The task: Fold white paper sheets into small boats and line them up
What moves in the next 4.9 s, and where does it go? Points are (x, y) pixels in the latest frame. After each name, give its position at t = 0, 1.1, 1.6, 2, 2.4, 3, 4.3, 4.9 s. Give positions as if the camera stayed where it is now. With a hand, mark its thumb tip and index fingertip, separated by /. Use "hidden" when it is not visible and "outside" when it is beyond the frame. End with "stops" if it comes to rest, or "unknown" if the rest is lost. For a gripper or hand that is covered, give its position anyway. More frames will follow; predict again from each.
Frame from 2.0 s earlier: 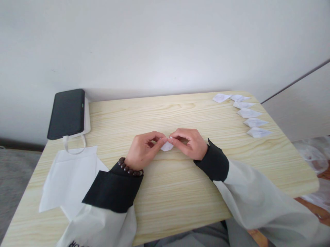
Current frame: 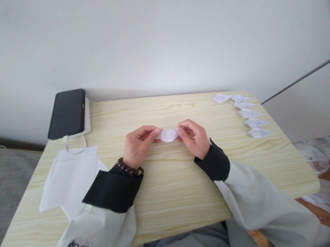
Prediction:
left hand: (162, 131)/(161, 131) (159, 137)/(159, 137) (160, 140)/(160, 139) (162, 140)/(161, 140) (162, 140)/(161, 140) (165, 139)/(160, 138) (165, 142)/(168, 142) (166, 145)/(167, 145)
right hand: (177, 130)/(177, 131) (176, 133)/(173, 130) (171, 141)/(170, 138) (170, 143)/(168, 138) (169, 141)/(168, 140) (173, 139)/(171, 138) (168, 143)/(171, 137) (172, 143)/(168, 141)

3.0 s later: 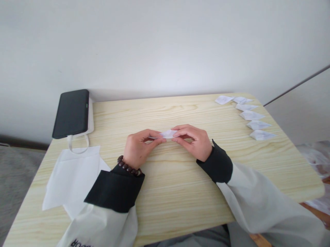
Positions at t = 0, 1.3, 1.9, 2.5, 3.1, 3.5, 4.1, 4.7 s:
small white paper boat: (168, 134) (168, 141) (169, 142) (168, 146) (168, 144) (169, 143) stops
left hand: (167, 140)/(162, 139) (167, 143)/(170, 143) (168, 146)/(169, 145) (168, 152)/(166, 155) (169, 149)/(164, 154) (167, 145)/(168, 151) (167, 141)/(167, 143) (168, 145)/(168, 147)
right hand: (175, 139)/(173, 139) (170, 144)/(173, 138) (174, 144)/(170, 142) (173, 149)/(173, 146) (173, 147)/(171, 144) (174, 145)/(171, 145) (177, 140)/(172, 139) (173, 144)/(169, 139)

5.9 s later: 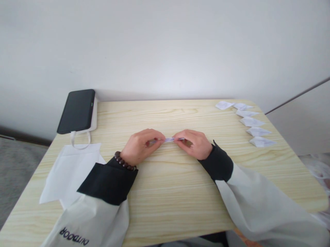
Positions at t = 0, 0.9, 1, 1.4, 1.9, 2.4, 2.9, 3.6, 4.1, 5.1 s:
left hand: (162, 141)/(165, 141) (164, 144)/(167, 140) (164, 144)/(168, 139) (164, 144)/(165, 141) (168, 145)/(167, 140) (168, 146)/(168, 138) (168, 145)/(168, 138) (166, 146)/(166, 138) (167, 149)/(167, 138) (160, 140)/(161, 140)
right hand: (178, 141)/(175, 142) (173, 144)/(171, 142) (172, 144)/(171, 141) (172, 145)/(170, 142) (170, 146)/(170, 140) (171, 147)/(169, 139) (170, 147)/(169, 140) (173, 148)/(172, 137) (173, 152)/(173, 139) (182, 140)/(179, 141)

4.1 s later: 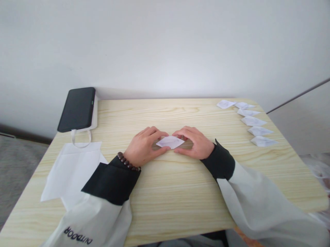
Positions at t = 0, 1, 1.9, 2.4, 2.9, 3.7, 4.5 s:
small white paper boat: (170, 142) (170, 141) (170, 139) (169, 140) (176, 129) (225, 112) (226, 114)
left hand: (168, 148)/(168, 137) (161, 138)/(162, 139) (161, 140)/(160, 137) (161, 138)/(161, 140) (162, 139)/(162, 130) (166, 144)/(166, 130) (104, 168)/(86, 155)
right hand: (174, 151)/(174, 138) (183, 139)/(180, 140) (182, 141)/(180, 136) (181, 136)/(179, 138) (190, 129)/(188, 128) (240, 112)/(239, 109) (158, 143)/(153, 140)

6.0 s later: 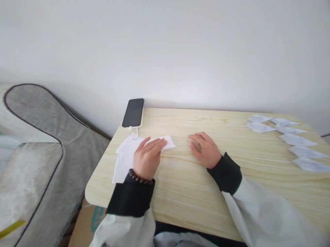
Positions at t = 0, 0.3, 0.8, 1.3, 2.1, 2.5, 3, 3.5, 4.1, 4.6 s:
white paper sheet: (159, 143) (189, 130) (193, 128) (195, 129) (198, 137) (198, 136) (196, 135) stops
left hand: (159, 146)/(169, 143) (188, 134)/(196, 133) (188, 128)/(182, 115) (192, 128)/(191, 127) (194, 130)/(193, 130) (193, 130)/(190, 129) (194, 129)/(192, 132) stops
right hand: (192, 142)/(188, 137) (208, 129)/(200, 126) (204, 129)/(208, 118) (202, 129)/(203, 121) (207, 134)/(197, 132) (211, 129)/(199, 129) (202, 133)/(199, 130) stops

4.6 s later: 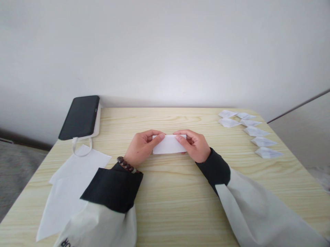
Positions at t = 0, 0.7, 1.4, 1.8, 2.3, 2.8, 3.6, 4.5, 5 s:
white paper sheet: (170, 144) (170, 144) (170, 145) (170, 145) (171, 151) (168, 145) (174, 150) (176, 153) (176, 153)
left hand: (166, 135)/(166, 138) (166, 136)/(166, 138) (166, 136)/(166, 137) (166, 137)/(165, 139) (169, 142)/(168, 144) (164, 137)/(161, 138) (167, 143)/(169, 146) (167, 146)/(168, 150) (171, 145)/(172, 148)
right hand: (176, 138)/(173, 136) (177, 138)/(173, 136) (177, 138)/(173, 136) (177, 137)/(174, 137) (175, 142)/(175, 145) (185, 136)/(184, 139) (177, 144)/(174, 146) (179, 145)/(178, 148) (178, 145)/(177, 147)

